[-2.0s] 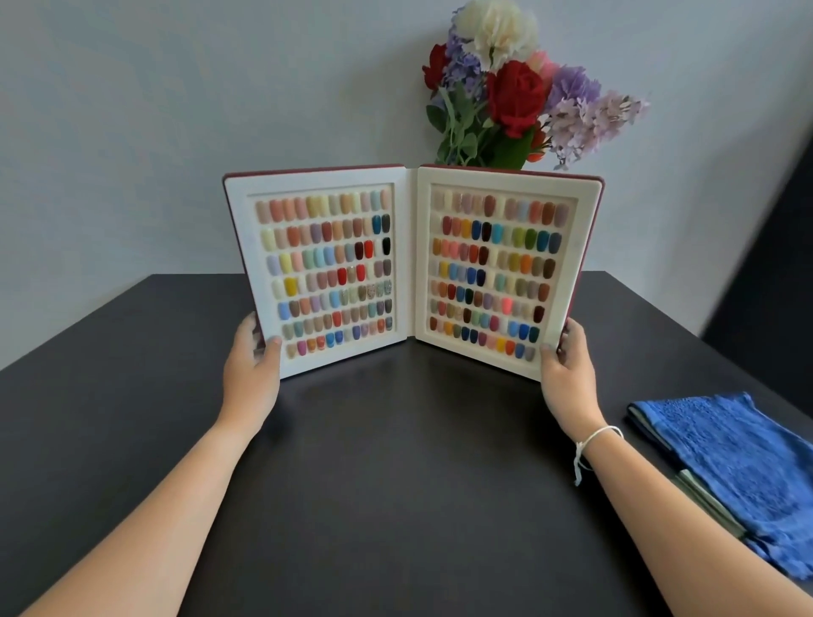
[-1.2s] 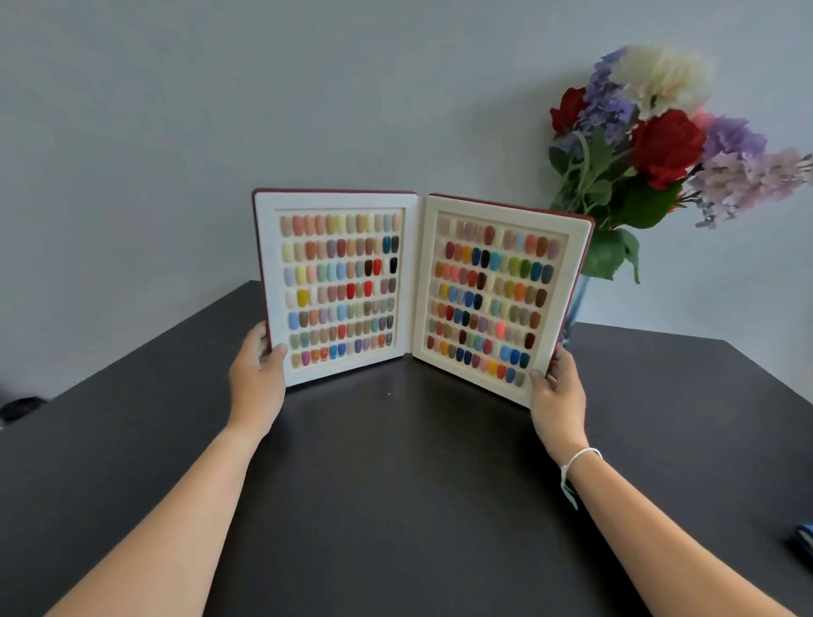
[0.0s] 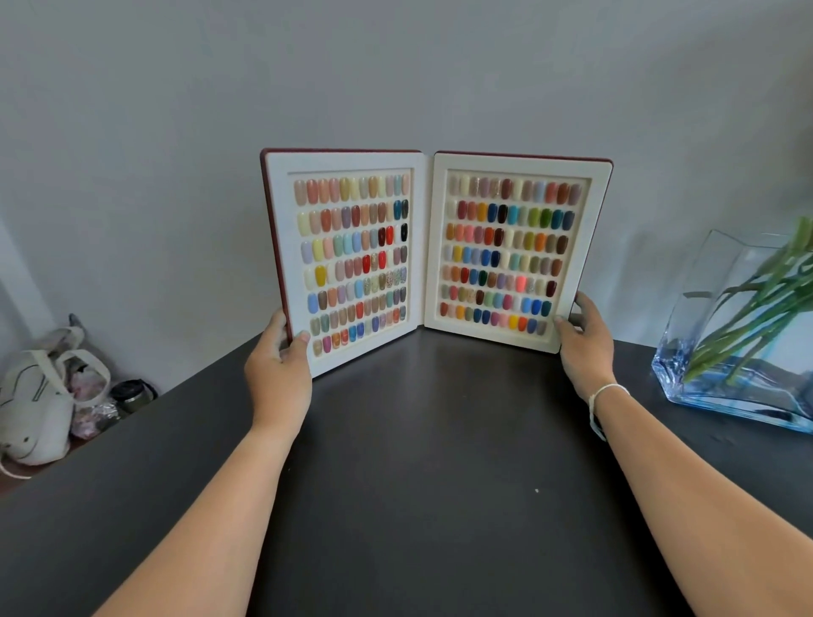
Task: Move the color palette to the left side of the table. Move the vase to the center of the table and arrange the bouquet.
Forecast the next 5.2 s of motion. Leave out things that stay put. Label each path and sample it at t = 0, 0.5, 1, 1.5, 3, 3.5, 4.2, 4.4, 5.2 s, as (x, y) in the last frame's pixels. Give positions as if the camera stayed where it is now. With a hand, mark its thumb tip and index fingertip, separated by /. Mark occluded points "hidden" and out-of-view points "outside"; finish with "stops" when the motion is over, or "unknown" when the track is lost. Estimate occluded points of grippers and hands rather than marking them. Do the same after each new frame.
bouquet of mixed flowers: (777, 282) (777, 282) (777, 282) (777, 282) (777, 282) (777, 282) (777, 282) outside outside
left hand: (308, 329)/(305, 297) (307, 331)/(299, 314) (302, 331)/(294, 316) (300, 332)/(294, 309) (393, 411)/(374, 360) (743, 384)/(720, 318) outside outside (803, 166)/(783, 156)
right hand: (559, 315)/(568, 290) (558, 321)/(565, 296) (556, 328)/(556, 300) (558, 326)/(558, 308) (806, 476)/(811, 421) outside outside outside outside

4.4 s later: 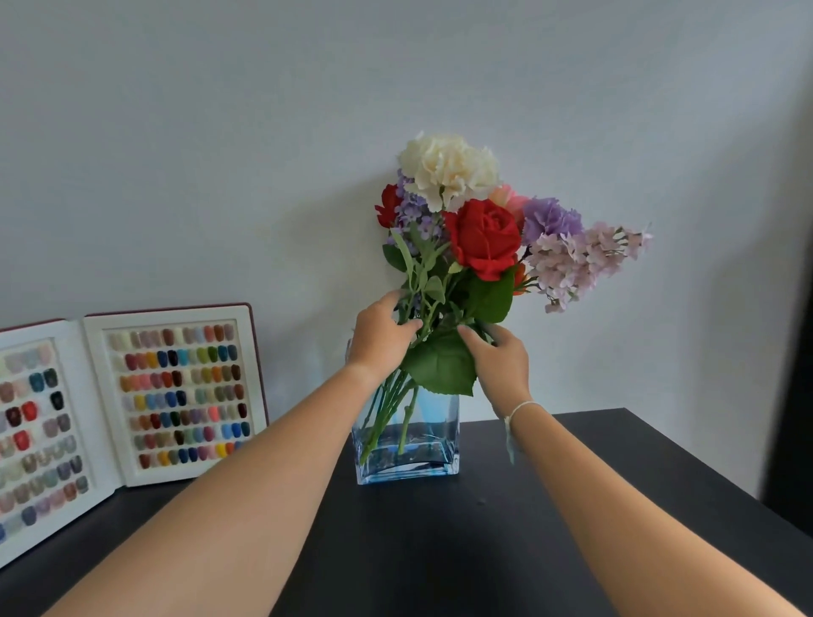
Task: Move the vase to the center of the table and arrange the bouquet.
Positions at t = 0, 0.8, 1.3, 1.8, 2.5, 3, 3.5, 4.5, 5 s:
bouquet of mixed flowers: (480, 242) (428, 236) (412, 251) (413, 253) (408, 258) (405, 259) stops
left hand: (419, 315)/(411, 291) (354, 299)/(352, 291) (349, 334)/(350, 327) (421, 326)/(414, 311) (374, 316)/(368, 337) (370, 334)/(379, 335) (364, 322)/(360, 317) (372, 330)/(373, 330) (366, 324)/(367, 319)
right hand: (462, 323)/(464, 321) (447, 309)/(448, 306) (455, 326)/(453, 322) (458, 329)/(458, 322) (464, 328)/(459, 333) (463, 328)/(454, 338) (483, 319)/(473, 317) (473, 317)/(470, 316) (469, 291)/(466, 297)

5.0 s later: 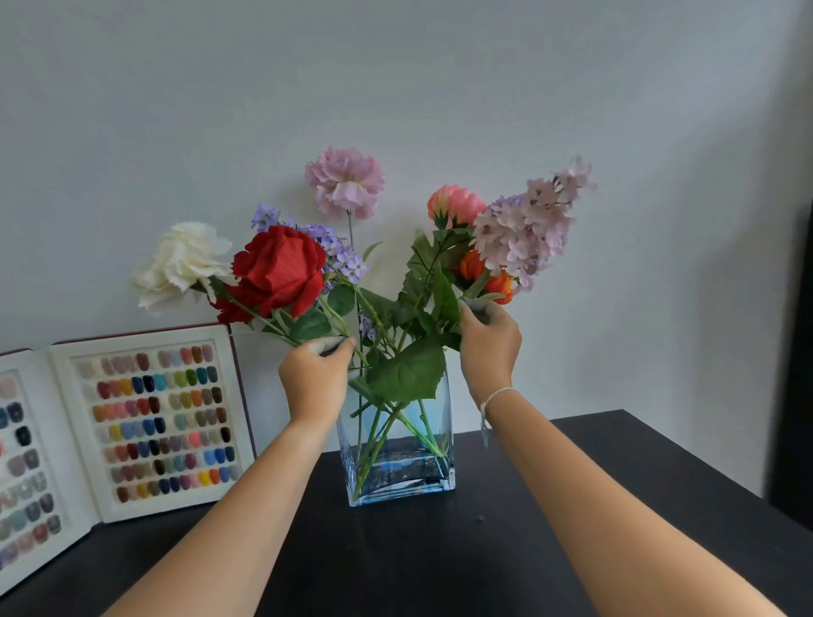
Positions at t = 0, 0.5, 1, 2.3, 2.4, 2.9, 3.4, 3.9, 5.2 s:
left hand: (350, 338)/(350, 332) (350, 345)/(350, 346) (388, 377)/(369, 363) (402, 333)/(403, 312) (416, 323)/(409, 315) (406, 324)/(417, 318) (409, 326)/(412, 322) (444, 322)/(450, 317) (396, 375)/(410, 350)
right hand: (455, 298)/(452, 304) (452, 318)/(448, 326) (462, 369)/(460, 369) (481, 375)/(464, 390) (475, 376)/(465, 385) (491, 373)/(488, 377) (493, 381)/(488, 388) (490, 377)/(485, 383) (480, 393)/(468, 403)

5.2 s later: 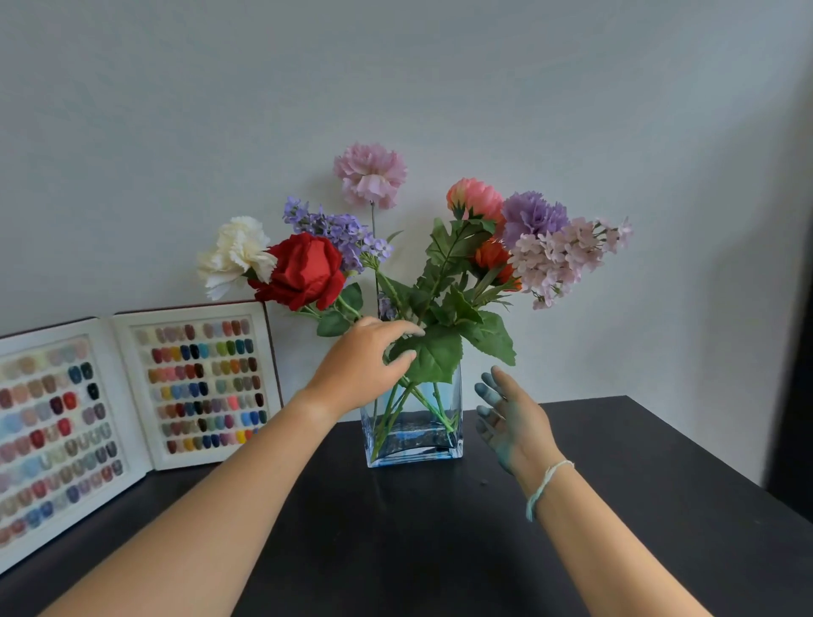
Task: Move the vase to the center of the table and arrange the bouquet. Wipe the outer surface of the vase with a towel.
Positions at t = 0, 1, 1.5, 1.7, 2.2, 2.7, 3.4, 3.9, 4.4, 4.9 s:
blue towel: hidden hidden hidden hidden hidden outside outside outside outside (609, 566)
left hand: (413, 350)/(425, 329) (350, 438)/(345, 416) (361, 439)/(361, 417) (372, 449)/(371, 426) (381, 459)/(382, 434) (382, 461)/(383, 434) (421, 563)/(426, 516) outside outside (542, 512)/(549, 480)
right hand: (488, 371)/(476, 379) (464, 426)/(470, 400) (466, 421)/(462, 405) (474, 409)/(457, 403) (485, 402)/(465, 398) (478, 407)/(469, 399) (531, 517)/(511, 479) outside outside (725, 543)/(663, 541)

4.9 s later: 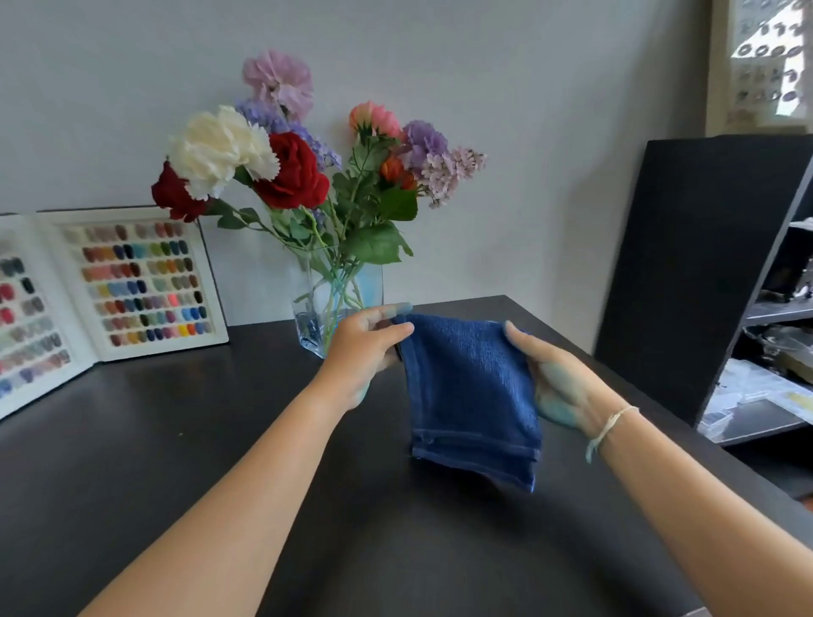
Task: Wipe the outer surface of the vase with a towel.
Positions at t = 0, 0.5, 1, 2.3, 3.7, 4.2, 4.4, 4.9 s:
blue towel: (473, 397) (451, 377) (373, 354) (393, 330) (389, 302) (405, 311) (405, 308) (395, 299)
left hand: (411, 327)/(415, 308) (329, 331)/(327, 311) (303, 318)/(288, 298) (313, 311)/(292, 279) stops
right hand: (500, 326)/(475, 335) (456, 299)/(439, 312) (350, 304)/(354, 283) (359, 294)/(368, 270) (347, 286)/(360, 265) (380, 285)/(380, 283) (380, 281)/(377, 281) (367, 271)/(371, 258)

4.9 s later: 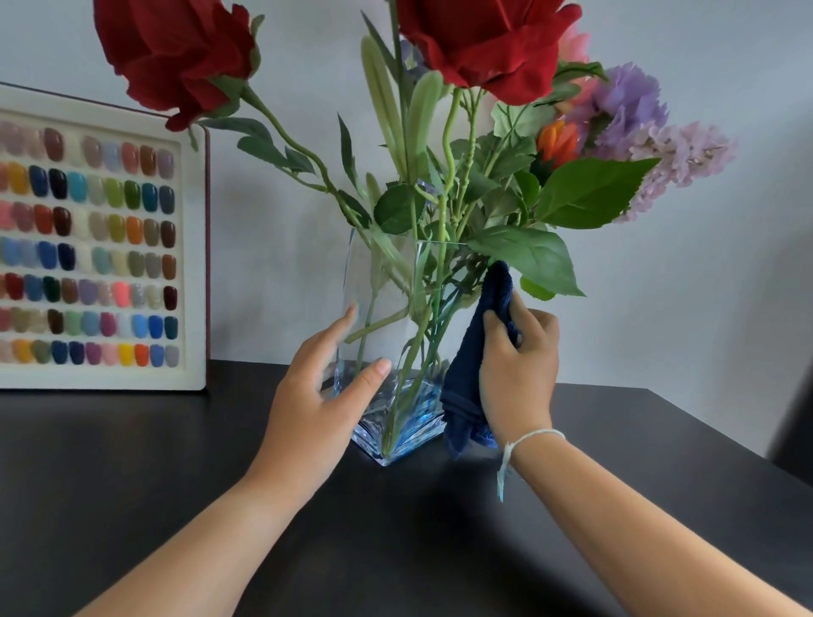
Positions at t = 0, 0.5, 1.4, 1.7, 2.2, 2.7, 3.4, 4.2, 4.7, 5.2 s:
blue towel: (473, 363) (425, 392) (464, 398) (476, 365) (429, 395) (432, 377) (421, 435) (477, 409) (424, 479) (469, 438)
right hand: (492, 309)/(497, 288) (433, 346)/(444, 294) (492, 356)/(481, 348) (502, 311)/(484, 294) (452, 319)/(444, 298) (454, 300)/(445, 281) (426, 362)/(424, 319) (491, 368)/(487, 347) (428, 407)/(430, 377) (477, 387)/(466, 367)

